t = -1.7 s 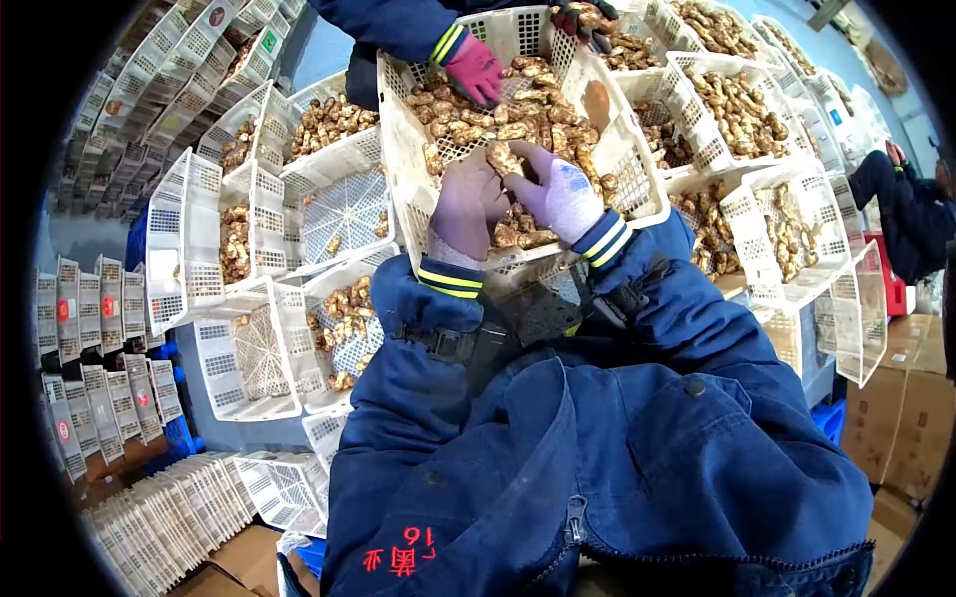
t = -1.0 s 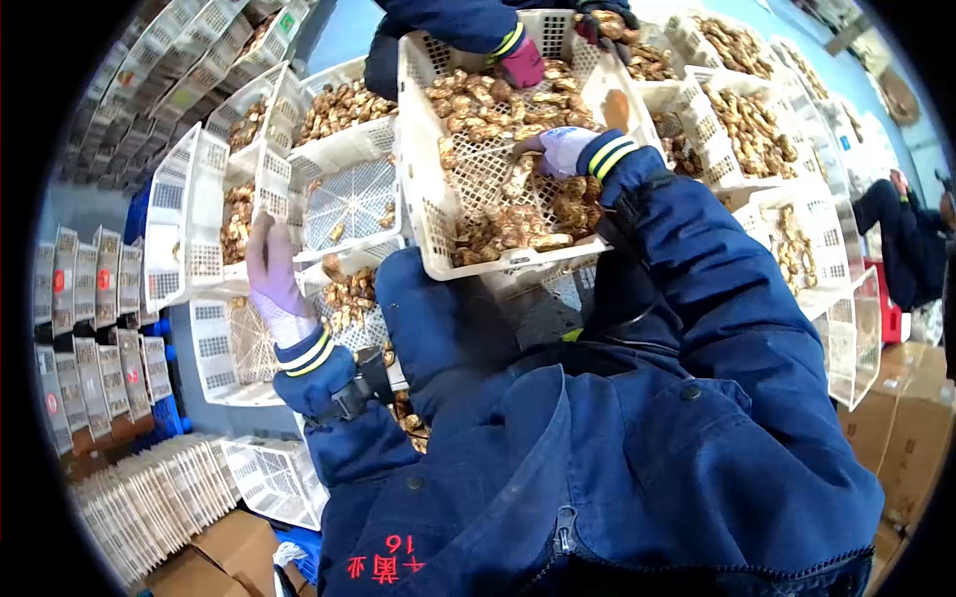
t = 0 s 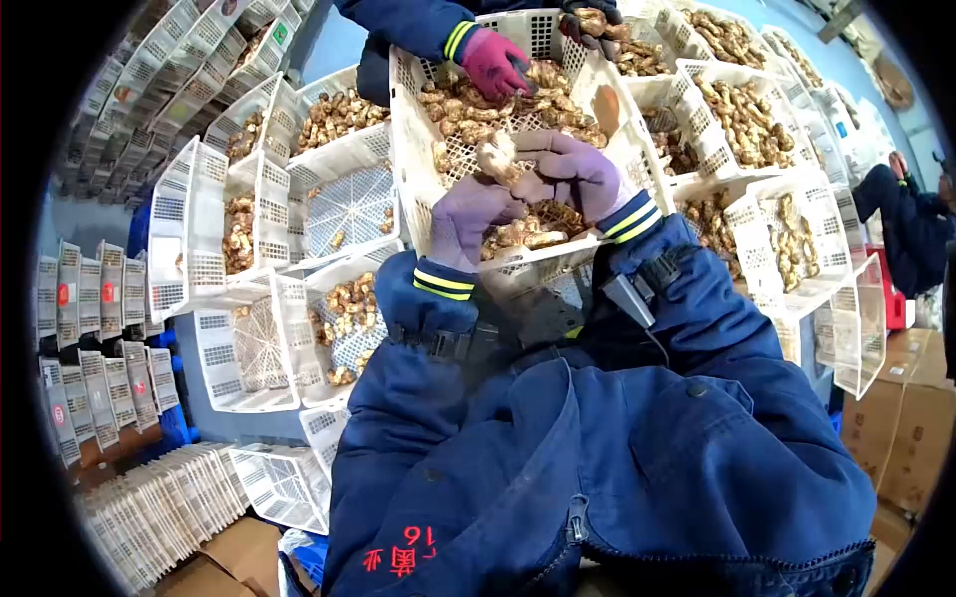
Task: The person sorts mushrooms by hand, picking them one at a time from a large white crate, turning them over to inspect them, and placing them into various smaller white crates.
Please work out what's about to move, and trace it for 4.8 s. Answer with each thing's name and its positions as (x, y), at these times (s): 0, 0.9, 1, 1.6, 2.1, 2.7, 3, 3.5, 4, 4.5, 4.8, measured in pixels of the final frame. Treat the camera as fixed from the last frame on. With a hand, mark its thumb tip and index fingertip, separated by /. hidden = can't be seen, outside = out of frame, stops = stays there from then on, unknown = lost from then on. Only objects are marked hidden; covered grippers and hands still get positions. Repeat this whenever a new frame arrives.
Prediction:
thick brown-capped mushroom: (499, 158) (531, 154) (532, 155) (523, 155) (523, 165) (805, 164) hidden hidden hidden hidden hidden
small pale mushroom: hidden hidden hidden hidden hidden hidden hidden hidden hidden (483, 203) (505, 173)
left hand: (518, 193)/(523, 187) (511, 188)/(521, 190) (502, 180)/(518, 187) (508, 200)/(516, 196) (499, 207)/(517, 196) (456, 166)/(462, 157) (453, 169)/(467, 175) (445, 171)/(455, 159) (428, 174)/(438, 159) (434, 173)/(439, 159) (471, 173)/(485, 165)
right hand: (546, 161)/(514, 146) (543, 172)/(547, 182) (542, 177)/(548, 183) (527, 189)/(512, 175) (522, 191)/(511, 170) (774, 131)/(752, 116) (523, 169)/(506, 166) (491, 217)/(503, 215) (507, 229)/(490, 223) (515, 210)/(503, 206) (522, 162)/(498, 158)

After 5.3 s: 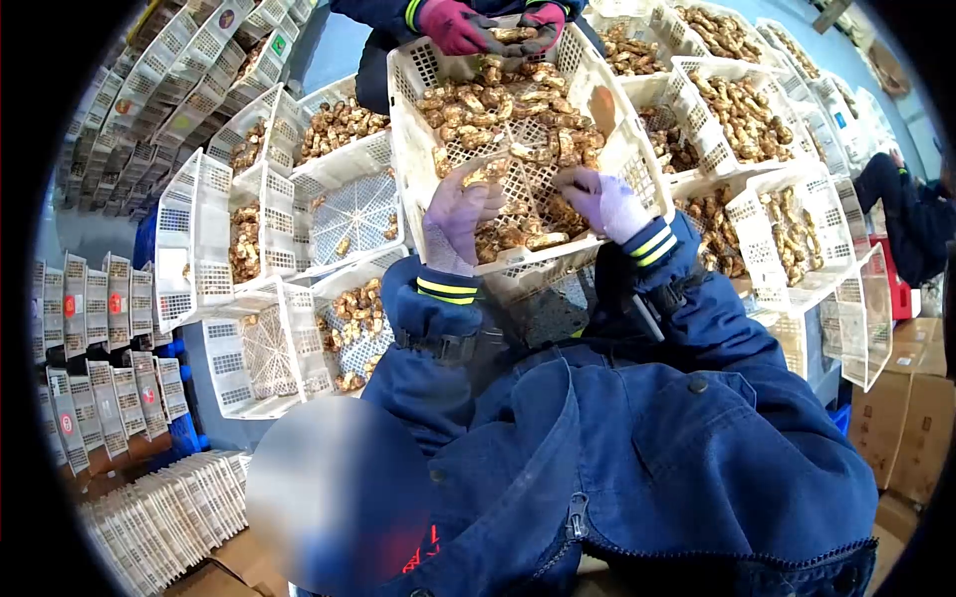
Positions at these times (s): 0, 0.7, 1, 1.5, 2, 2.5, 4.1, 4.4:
pale-stemmed mushrooms: hidden hidden (514, 205) (527, 158) (542, 146) (518, 183) (831, 191) hidden
small brown mushroom: hidden hidden hidden hidden hidden hidden (551, 131) (571, 147)
left hand: (478, 183)/(479, 163) (501, 171)/(492, 157) (511, 217)/(506, 200) (520, 163)/(523, 142) (559, 135)/(558, 140) (514, 169)/(545, 162) (566, 144)/(558, 130) (582, 158)/(574, 136)
right hand: (560, 182)/(550, 172) (630, 163)/(620, 150) (638, 164)/(631, 147) (649, 158)/(645, 138) (637, 158)/(630, 143) (628, 160)/(617, 147) (830, 173)/(836, 160) (731, 167)/(732, 144)

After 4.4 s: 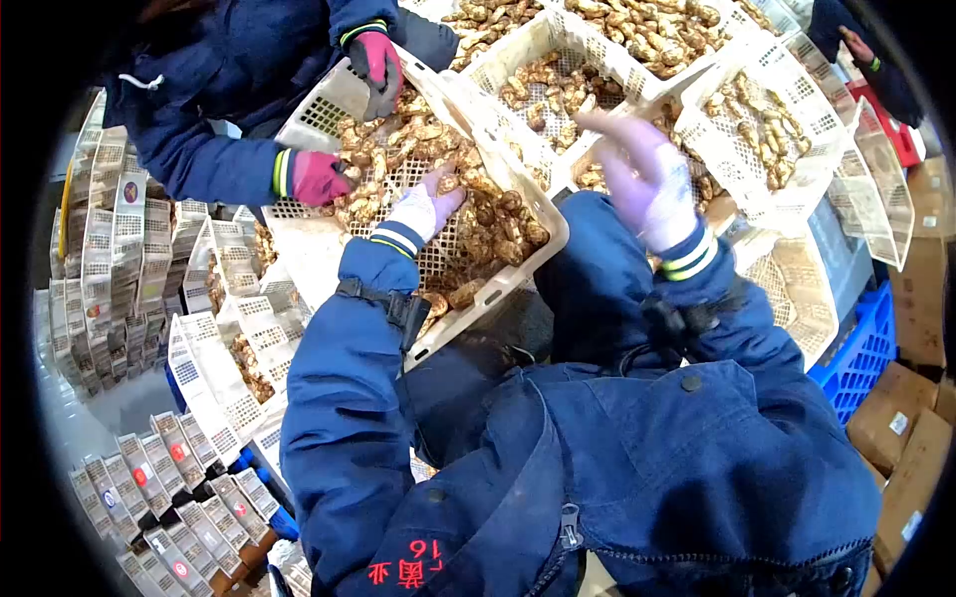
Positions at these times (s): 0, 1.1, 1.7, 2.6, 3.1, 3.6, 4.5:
small brown mushroom: (447, 182) (701, 86) hidden hidden hidden hidden hidden
brown-capped mushroom: hidden (437, 189) (458, 161) (396, 253) (352, 233) (377, 227) (238, 311)
long wide-capped mushroom: hidden hidden hidden (458, 221) (511, 203) (543, 185) (435, 260)
left hand: (460, 191)/(448, 164) (451, 202)/(453, 187) (461, 207)/(475, 185) (420, 254)/(429, 239) (371, 238)/(381, 229) (399, 232)/(408, 219) (219, 321)/(226, 300)
right hand: (606, 146)/(593, 114) (712, 85)/(687, 87) (560, 171)/(543, 153) (464, 250)/(436, 243) (512, 212)/(487, 224) (546, 212)/(508, 202) (439, 279)/(438, 254)

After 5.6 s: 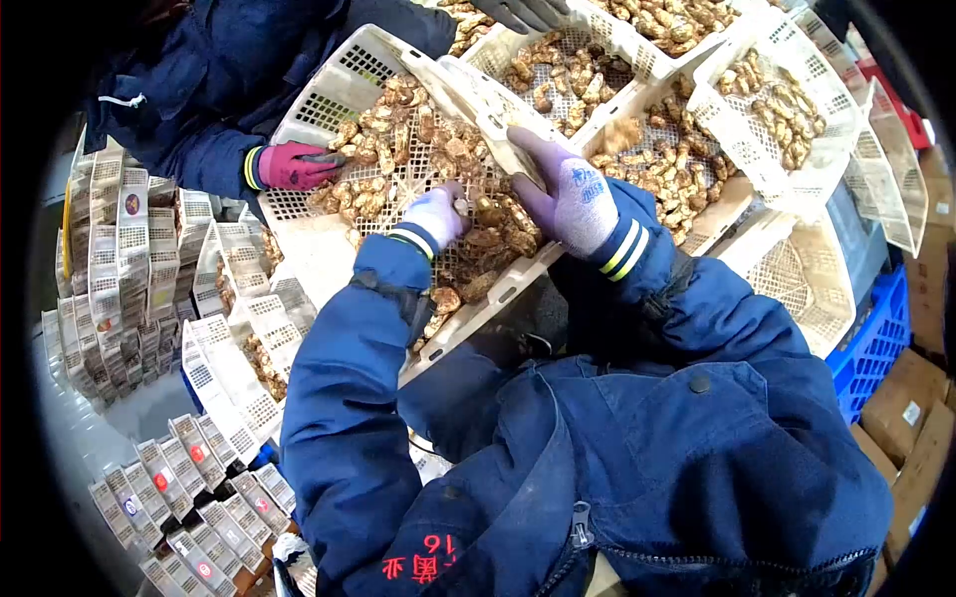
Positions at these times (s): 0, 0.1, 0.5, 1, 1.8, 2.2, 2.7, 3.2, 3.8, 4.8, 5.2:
short tan mushroom: hidden hidden hidden hidden (417, 194) (438, 268) (450, 227) (298, 328) hidden hidden hidden
slender tan mushroom: hidden hidden hidden hidden hidden hidden (391, 263) (366, 282) (386, 281) hidden hidden
white-stemmed mushroom: hidden hidden hidden hidden hidden (422, 291) (402, 314) (410, 322) (406, 344) (366, 371) (396, 309)
left hand: (453, 218)/(453, 199) (445, 199)/(449, 182) (498, 199)/(468, 187) (439, 155)/(413, 151) (436, 202)/(424, 169) (438, 287)/(420, 245) (361, 282)/(381, 251) (375, 278)/(376, 245) (380, 306)/(395, 269) (295, 363)/(330, 316) (355, 289)/(349, 262)
right hand: (521, 177)/(519, 135) (521, 176)/(521, 134) (522, 178)/(521, 134) (518, 177)/(519, 132) (520, 173)/(517, 132) (446, 267)/(431, 235) (463, 215)/(431, 203) (333, 342)/(304, 307) (399, 283)/(373, 255) (426, 281)/(410, 269) (394, 310)/(386, 292)

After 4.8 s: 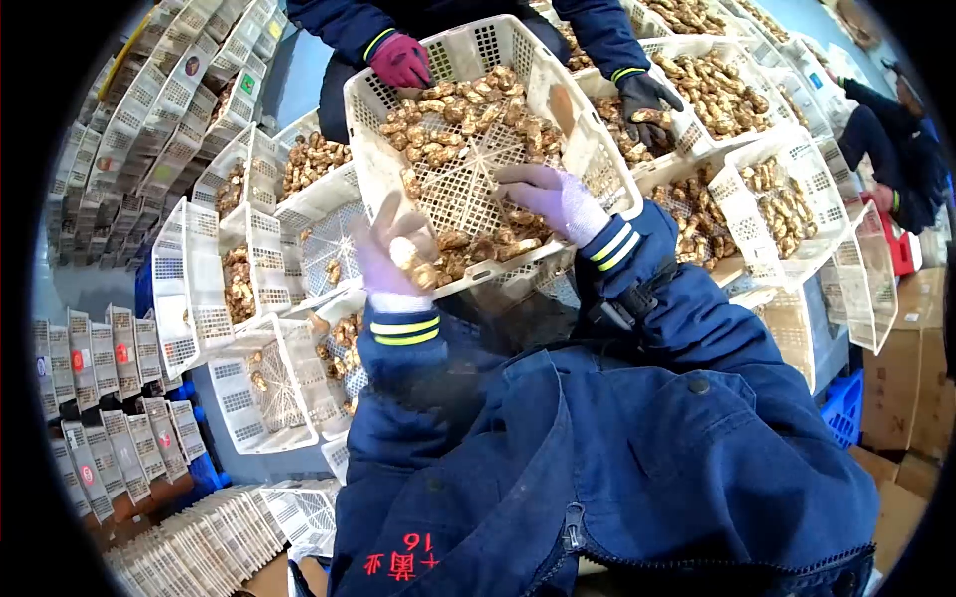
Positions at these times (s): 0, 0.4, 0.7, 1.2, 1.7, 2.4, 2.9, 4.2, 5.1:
white-stemmed mushroom: (412, 263) (474, 214) (511, 180) (491, 178) (504, 189) (428, 198) hidden hidden hidden
left hand: (350, 217)/(400, 198) (449, 178)/(448, 159) (498, 201)/(506, 193) (484, 196)/(477, 166) (490, 196)/(503, 176) (453, 204)/(437, 181) (492, 193)/(490, 162) (557, 194)/(569, 188) (537, 182)/(538, 165)
right hand: (518, 196)/(502, 186) (482, 206)/(466, 200) (515, 188)/(505, 144) (507, 192)/(504, 172) (521, 183)/(508, 139) (545, 163)/(532, 143) (618, 132)/(611, 113) (620, 146)/(614, 123) (619, 150)/(611, 130)

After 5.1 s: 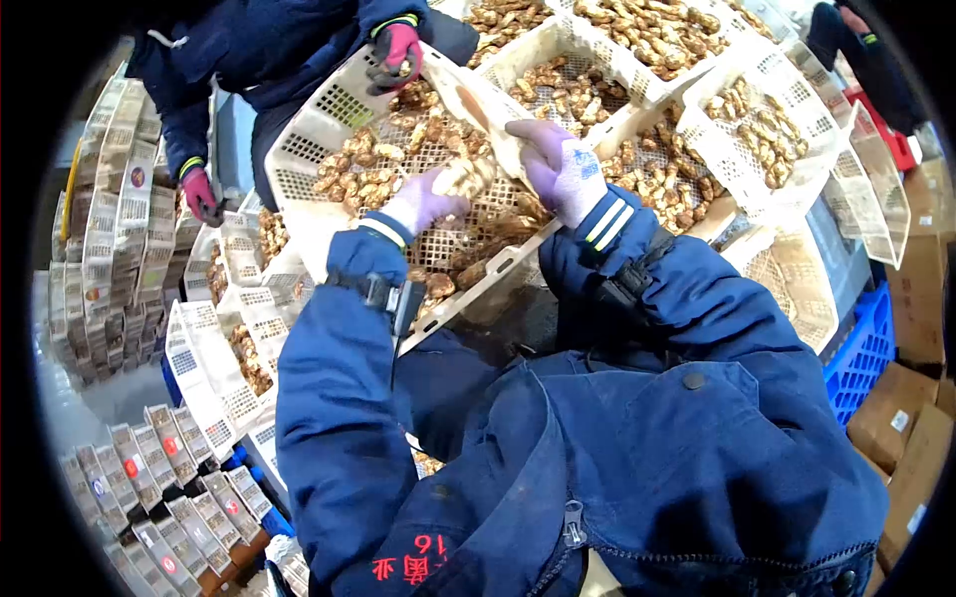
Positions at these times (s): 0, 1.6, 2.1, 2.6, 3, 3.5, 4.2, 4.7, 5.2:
stubby brown mushroom: (475, 179) (661, 207) hidden hidden hidden hidden hidden hidden hidden
slender pale mushroom: (451, 178) (417, 229) (422, 228) (438, 236) (437, 212) (475, 180) hidden hidden hidden
brown-capped mushroom: hidden hidden hidden hidden (433, 283) (421, 250) (334, 300) hidden hidden
left hand: (465, 207)/(464, 184) (452, 230)/(456, 220) (458, 233)/(455, 219) (439, 235)/(461, 223) (434, 248)/(451, 228) (376, 222)/(425, 201) (315, 295)/(324, 257) (344, 249)/(342, 222) (481, 188)/(487, 176)
right hand: (531, 153)/(516, 132) (659, 206)/(654, 194) (571, 70)/(546, 61) (439, 232)/(419, 206) (448, 184)/(429, 183) (472, 168)/(469, 166) (416, 210)/(404, 172) (524, 156)/(525, 131) (524, 151)/(521, 133)

